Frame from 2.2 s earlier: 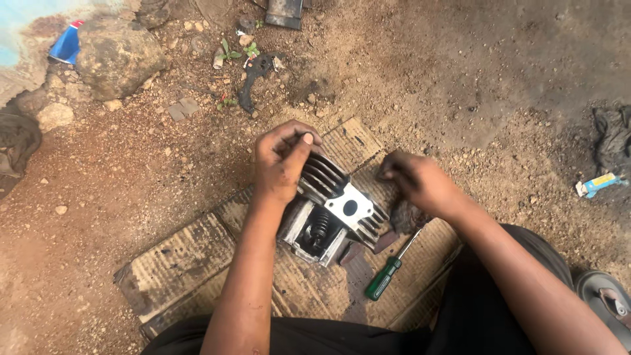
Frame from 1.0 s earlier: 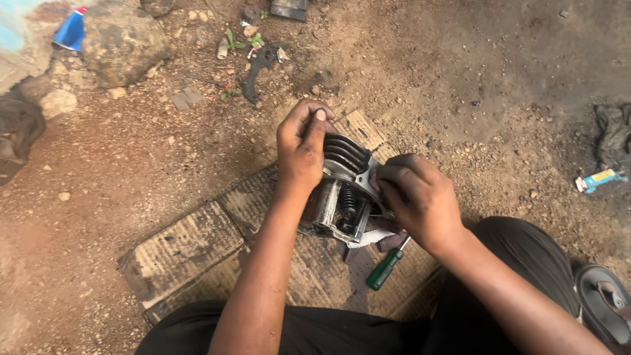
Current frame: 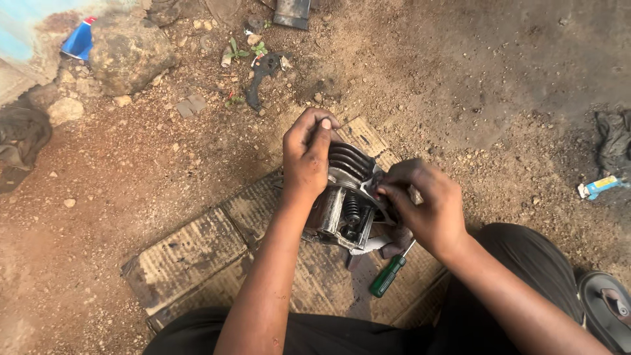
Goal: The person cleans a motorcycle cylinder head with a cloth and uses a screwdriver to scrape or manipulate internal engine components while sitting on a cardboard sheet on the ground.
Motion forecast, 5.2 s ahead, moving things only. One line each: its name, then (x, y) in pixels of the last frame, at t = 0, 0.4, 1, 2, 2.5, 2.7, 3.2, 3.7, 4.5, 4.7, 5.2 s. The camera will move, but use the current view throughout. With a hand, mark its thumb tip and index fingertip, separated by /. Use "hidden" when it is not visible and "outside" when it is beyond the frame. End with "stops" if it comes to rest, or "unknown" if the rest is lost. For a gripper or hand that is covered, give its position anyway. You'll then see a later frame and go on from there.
finned metal cylinder head: (341, 197) (344, 191) (344, 190) (308, 156) (308, 146) (312, 144) (331, 143) (346, 147) (348, 152) (354, 152) (356, 149)
dirty dark red cloth: (394, 225) (390, 221) (397, 226) (352, 214) (344, 198) (344, 198) (351, 203) (380, 203) (376, 205) (381, 201) (390, 192)
left hand: (328, 124)/(335, 127) (326, 120)/(333, 124) (319, 132)/(311, 126) (302, 144)/(281, 141) (293, 126)/(286, 128) (302, 132)/(288, 134) (341, 133)/(312, 122) (354, 139)/(335, 126) (356, 153)/(349, 132) (359, 156)/(351, 133) (357, 149)/(349, 124)
right hand: (384, 191)/(390, 180) (373, 224)/(378, 187) (374, 209)/(378, 178) (336, 200)/(337, 165) (338, 192)/(339, 154) (332, 192)/(338, 153) (342, 185)/(366, 154) (385, 167)/(394, 160) (371, 189)/(378, 172) (369, 192)/(380, 171) (375, 185)/(395, 167)

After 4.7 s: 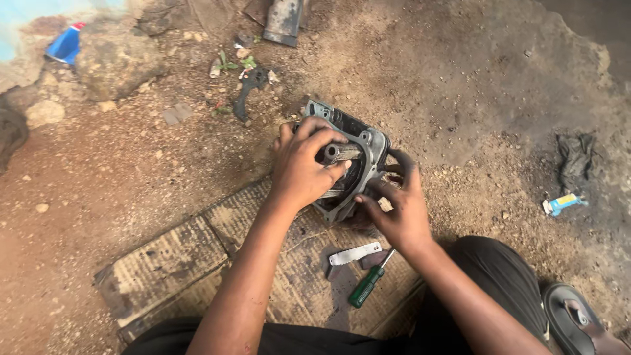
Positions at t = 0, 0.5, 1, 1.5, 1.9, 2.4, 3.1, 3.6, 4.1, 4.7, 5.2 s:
dirty dark red cloth: (369, 209) (377, 200) (366, 207) (379, 199) (376, 197) (376, 197) (370, 202) (374, 201) (376, 194) (372, 201) (366, 201)
green-handled screwdriver: (373, 276) (373, 276) (373, 276) (373, 276) (373, 276) (373, 276) (373, 276) (373, 276) (373, 276) (430, 246) (512, 203)
left hand: (347, 166)/(340, 143) (346, 159)/(338, 135) (341, 151)/(330, 129) (348, 157)/(340, 133) (343, 156)/(336, 132) (349, 157)/(340, 133) (343, 155)/(332, 132) (342, 157)/(334, 135) (347, 160)/(338, 137) (338, 162)/(329, 137) (333, 162)/(324, 135)
right hand: (357, 200)/(368, 181) (363, 194)/(382, 177) (371, 181)/(371, 170) (373, 179)/(398, 161) (367, 171)/(376, 145) (375, 179)/(403, 149) (371, 177)/(393, 167) (368, 178)/(373, 160) (395, 198)/(412, 146) (365, 298)/(345, 286) outside/(600, 205)

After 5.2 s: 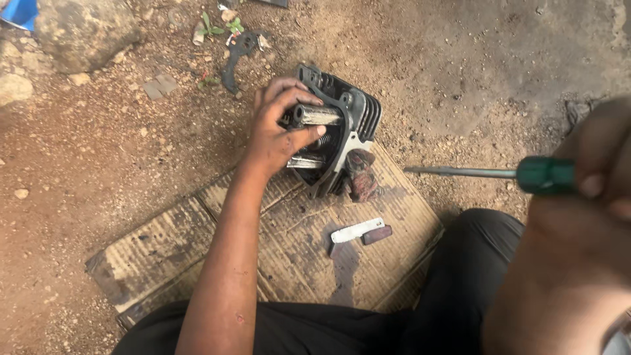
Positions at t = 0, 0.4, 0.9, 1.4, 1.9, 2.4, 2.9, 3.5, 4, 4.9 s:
finned metal cylinder head: (331, 129) (330, 132) (298, 119) (293, 119) (293, 126) (285, 121) (300, 117) (301, 117) (299, 123) (293, 120)
dirty dark red cloth: (360, 176) (361, 176) (341, 135) (336, 142) (333, 138) (329, 135) (340, 135) (342, 139) (339, 144) (330, 140)
green-handled screwdriver: (518, 175) (377, 170) (381, 161) (350, 115) (411, 119) (465, 122) (382, 138) (368, 119) (361, 111) (334, 123)
left hand: (324, 135)/(313, 105) (322, 134)/(306, 108) (282, 110)/(273, 95) (278, 110)/(269, 93) (275, 118)/(267, 97) (269, 110)/(256, 94) (277, 114)/(263, 95) (279, 114)/(265, 90) (277, 118)/(263, 93) (274, 115)/(260, 95)
right hand: outside/(620, 175) (476, 152)/(442, 174) (506, 161)/(460, 174) (451, 110)/(417, 130) (311, 110)/(322, 114) (620, 110)/(537, 136) (482, 151)/(437, 150) (439, 130)/(403, 133) (442, 98)/(405, 106) (407, 100)/(392, 122)

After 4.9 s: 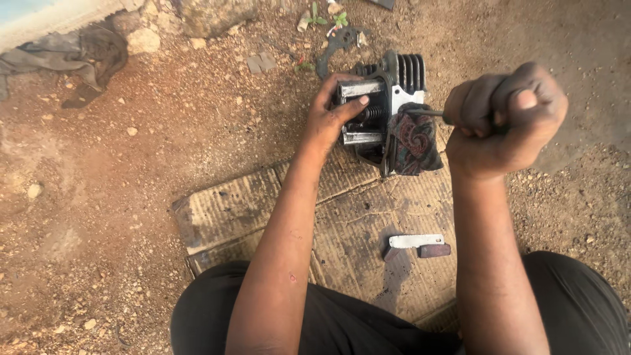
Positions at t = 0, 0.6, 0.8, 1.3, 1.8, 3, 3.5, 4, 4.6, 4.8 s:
finned metal cylinder head: (383, 113) (385, 112) (383, 115) (356, 92) (386, 119) (390, 115) (396, 109) stops
dirty dark red cloth: (414, 139) (417, 140) (416, 138) (379, 102) (420, 141) (428, 137) (436, 127) (434, 133) (434, 130) (438, 129)
green-handled screwdriver: (441, 114) hidden hidden hidden (609, 124) (469, 135) (479, 137) (488, 138) (478, 132) (473, 130)
left hand: (368, 105)/(357, 86) (372, 106)/(361, 85) (367, 107)/(357, 87) (336, 92)/(321, 73) (375, 108)/(368, 91) (379, 105)/(368, 86) (388, 108)/(374, 84) stops
right hand: (536, 97)/(506, 121) (489, 101)/(476, 125) (508, 99)/(489, 123) (479, 77)/(453, 102) outside (566, 138)/(522, 151) (491, 154)/(468, 151) (594, 142)/(549, 156) (541, 141)/(510, 152) (577, 133)/(532, 146)

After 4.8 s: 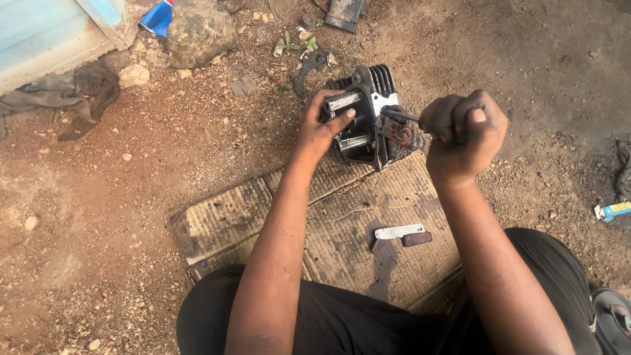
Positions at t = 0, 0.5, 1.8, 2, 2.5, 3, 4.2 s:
green-handled screwdriver: (416, 119) (449, 110) (429, 113) (482, 114) (491, 116) (507, 117) (418, 126)
right hand: (485, 110)/(463, 128) (535, 102)/(505, 121) (523, 102)/(481, 118) (539, 116)/(498, 124) (551, 108)/(500, 120) (545, 104)/(503, 119) (495, 123)/(464, 140)

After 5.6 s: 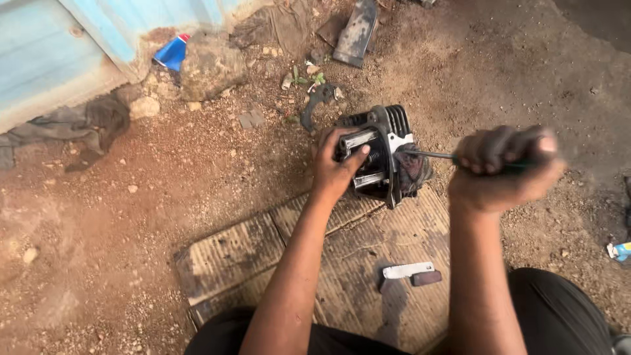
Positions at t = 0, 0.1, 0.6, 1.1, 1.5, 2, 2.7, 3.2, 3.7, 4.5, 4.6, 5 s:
dirty dark red cloth: (411, 167) (410, 166) (416, 159) (409, 162) (411, 165) (454, 168) (570, 232) (448, 231) (427, 233) (434, 263) (433, 264) (449, 249)
green-handled screwdriver: (457, 158) (494, 160) (517, 177) (547, 170) (468, 317) stops
left hand: (369, 152)/(356, 137) (368, 153)/(355, 138) (369, 151)/(355, 136) (368, 152)/(354, 136) (369, 154)/(355, 138) (366, 152)/(353, 138) (365, 154)/(352, 139) (373, 156)/(358, 141) (371, 153)/(359, 139) (364, 150)/(355, 138) (365, 150)/(355, 138) (367, 146)/(339, 133)
right hand: (569, 154)/(516, 167) (605, 169)/(546, 177) (624, 207)/(558, 193) (600, 152)/(539, 172) (413, 200)/(443, 173) (490, 174)/(485, 167) (626, 186)/(594, 192) (482, 211)/(478, 198) (401, 262)/(381, 244) (430, 244)/(429, 241) (430, 250)/(426, 241) (459, 218)/(456, 207)

